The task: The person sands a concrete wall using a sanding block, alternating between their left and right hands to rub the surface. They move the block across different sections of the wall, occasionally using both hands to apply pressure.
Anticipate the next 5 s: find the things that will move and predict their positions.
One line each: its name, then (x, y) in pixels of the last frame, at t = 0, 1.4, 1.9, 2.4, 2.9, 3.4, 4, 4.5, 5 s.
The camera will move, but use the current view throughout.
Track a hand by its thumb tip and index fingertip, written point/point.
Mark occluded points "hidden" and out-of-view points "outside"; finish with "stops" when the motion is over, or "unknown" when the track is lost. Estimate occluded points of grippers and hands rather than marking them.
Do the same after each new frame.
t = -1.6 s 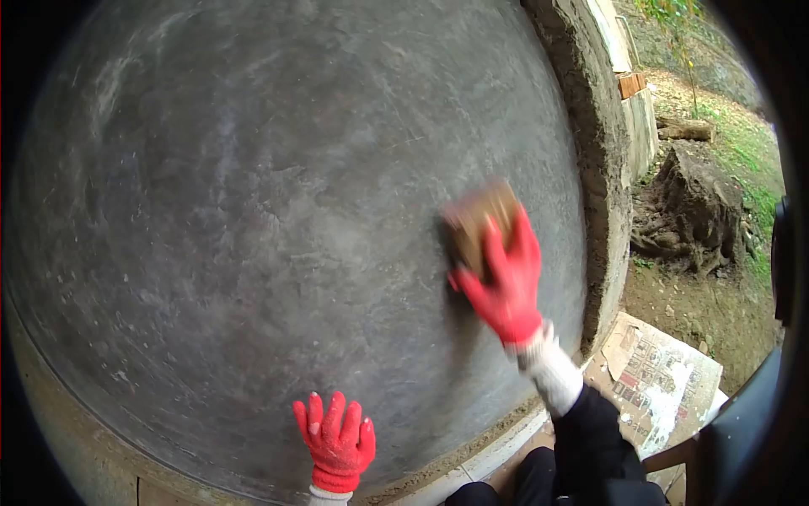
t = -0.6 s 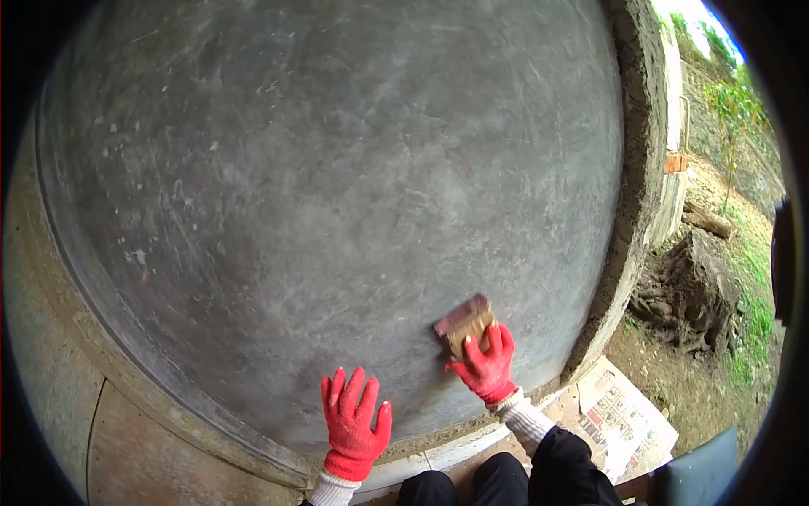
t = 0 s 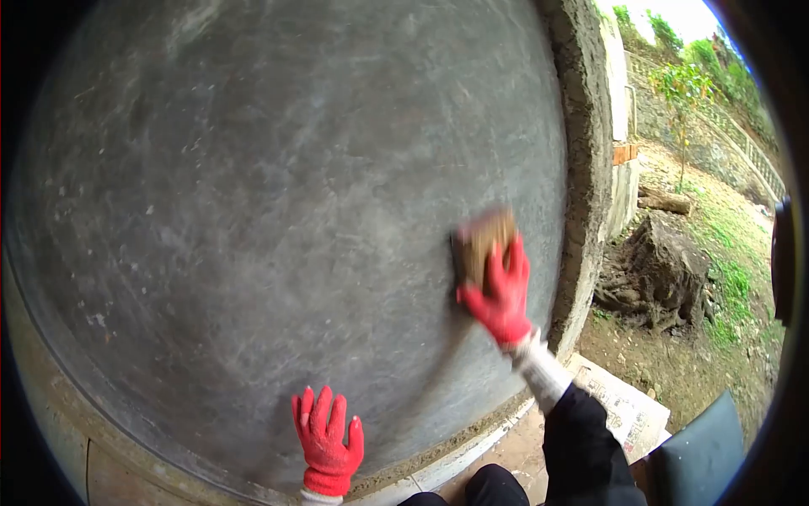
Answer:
wooden sanding block: (487, 256) (534, 110) (550, 169) (503, 300) (518, 361) (536, 323) (542, 312) (547, 266) (541, 295)
left hand: (352, 420)/(338, 396) (341, 298)/(328, 263) (329, 299)/(320, 263) (316, 285)/(311, 245) (311, 282)/(308, 245) (312, 280)/(312, 244) (314, 331)/(315, 300) (327, 352)/(332, 326) (351, 399)/(358, 381)
right hand: (465, 282)/(493, 241) (512, 111)/(543, 89) (528, 186)/(553, 150) (489, 326)/(506, 294) (504, 368)/(532, 340) (519, 330)/(548, 304) (521, 325)/(547, 305) (529, 281)/(555, 258) (522, 311)/(549, 289)

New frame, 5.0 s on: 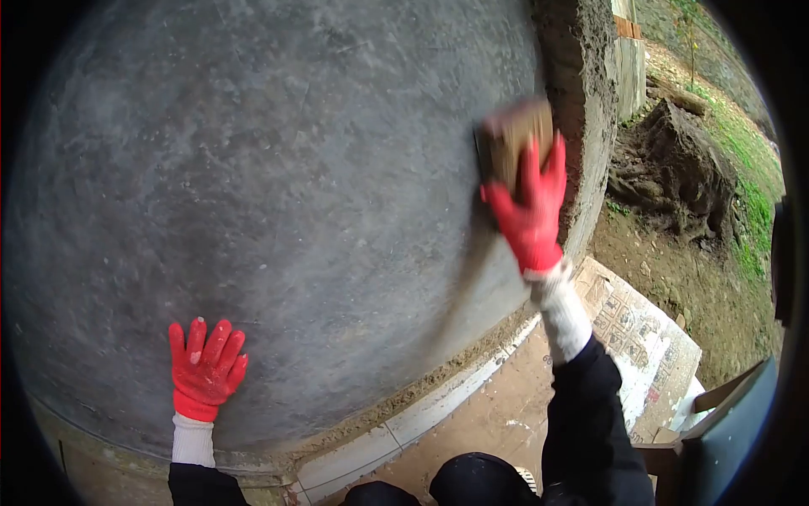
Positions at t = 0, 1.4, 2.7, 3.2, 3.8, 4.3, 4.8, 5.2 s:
wooden sanding block: (517, 157) (452, 161) (361, 278) (258, 266) (211, 306) (259, 367) (309, 395) (256, 383)
left hand: (237, 352)/(233, 328) (238, 350)/(232, 328) (239, 351)/(237, 327) (236, 358)/(229, 332) (278, 459)/(254, 444) (315, 478)/(289, 465) (373, 428)/(329, 416) (297, 380)/(271, 379)
right hand: (489, 189)/(529, 144) (424, 222)/(457, 165) (347, 331)/(349, 302) (271, 336)/(247, 300) (234, 362)/(203, 330) (281, 399)/(256, 384) (329, 412)/(303, 406) (283, 403)/(245, 398)

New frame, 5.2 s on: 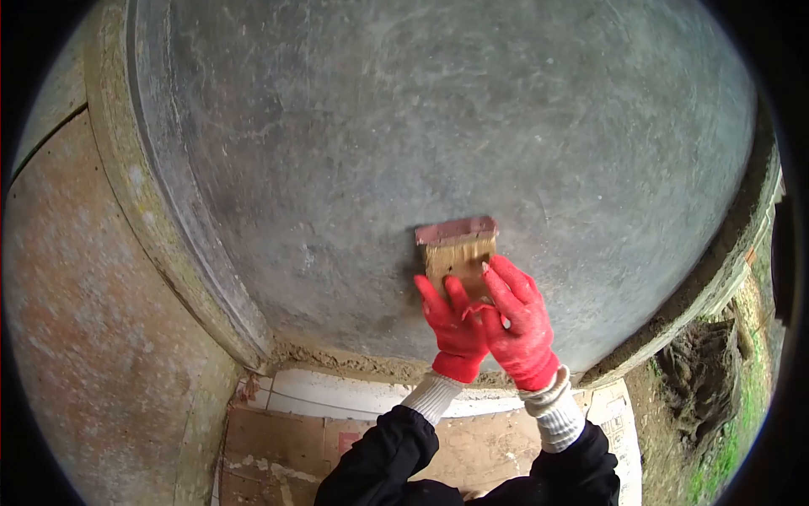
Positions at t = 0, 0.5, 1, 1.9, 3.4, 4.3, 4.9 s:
wooden sanding block: (458, 262) (488, 244) (450, 199) (415, 326) (347, 222) (315, 297) (277, 272)
left hand: (483, 289)/(444, 271) (502, 281)/(493, 257) (476, 249)/(468, 215) (432, 332)/(425, 325) (372, 252)/(341, 232) (339, 306)/(314, 297) (305, 284)/(271, 271)
right hand: (495, 296)/(487, 264) (612, 146)/(619, 110) (584, 165)/(590, 129) (553, 172)/(547, 141) (556, 178)/(548, 143) (558, 176)/(552, 143) (561, 178)/(556, 144)

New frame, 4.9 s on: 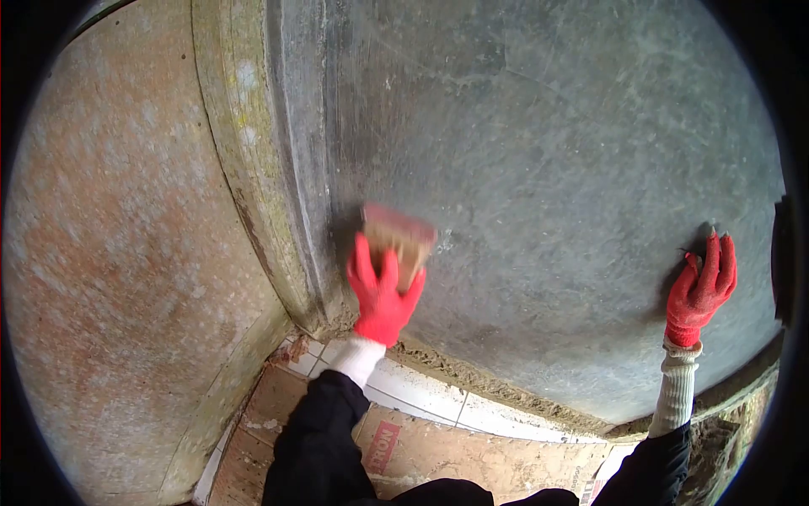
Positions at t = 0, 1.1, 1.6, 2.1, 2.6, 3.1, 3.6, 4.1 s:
wooden sanding block: (393, 247) (375, 267) (380, 277) (394, 257) (440, 227) (586, 322) (683, 396) (650, 411)
left hand: (419, 268)/(391, 244) (404, 275)/(369, 247) (406, 283)/(375, 258) (421, 270)/(389, 240) (463, 242)/(420, 199) (575, 353)/(577, 312) (606, 302)/(643, 287) (627, 287)/(663, 280)
right hand: (701, 255)/(713, 227) (700, 257)/(713, 229) (697, 258)/(711, 227) (698, 260)/(711, 229) (684, 268)/(709, 245) (562, 353)/(607, 336) (672, 379)/(688, 402) (640, 397)/(654, 414)

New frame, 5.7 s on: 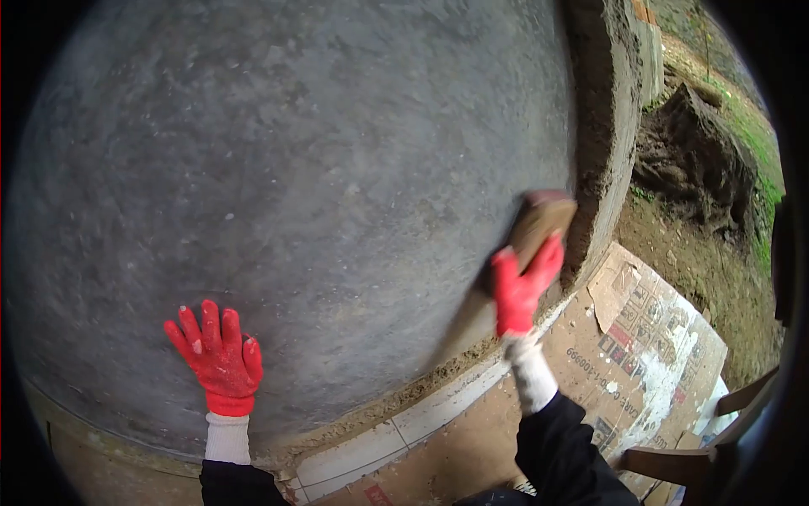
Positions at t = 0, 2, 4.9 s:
wooden sanding block: (536, 240) (461, 128) (335, 403)
left hand: (244, 331)/(222, 300) (191, 429)/(153, 402) (240, 502)/(224, 469)
right hand: (495, 260)/(537, 236) (420, 151)/(484, 99) (334, 412)/(340, 400)

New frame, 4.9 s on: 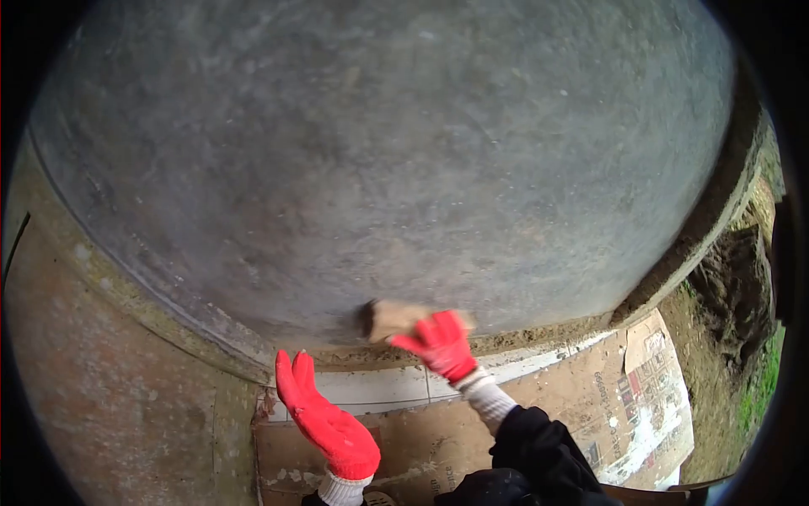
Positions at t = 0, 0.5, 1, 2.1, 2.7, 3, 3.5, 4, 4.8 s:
wooden sanding block: (418, 323) (376, 339) (347, 305) (294, 330) (285, 324) (222, 262) (226, 284) (539, 181) (617, 259)
left hand: (303, 408)/(281, 354) (247, 427)/(232, 376) (236, 415)/(227, 371) (203, 421)/(198, 384) (196, 420)/(193, 388) (201, 412)/(199, 379) (215, 437)/(193, 394) (342, 361)/(320, 308) (457, 231)/(470, 200)
right hand: (409, 332)/(429, 321) (383, 345)/(365, 334) (368, 317)/(376, 301) (304, 337)/(287, 330) (288, 339)/(269, 328) (239, 295)/(213, 278) (238, 307)/(205, 290) (510, 235)/(556, 197) (595, 271)/(627, 256)

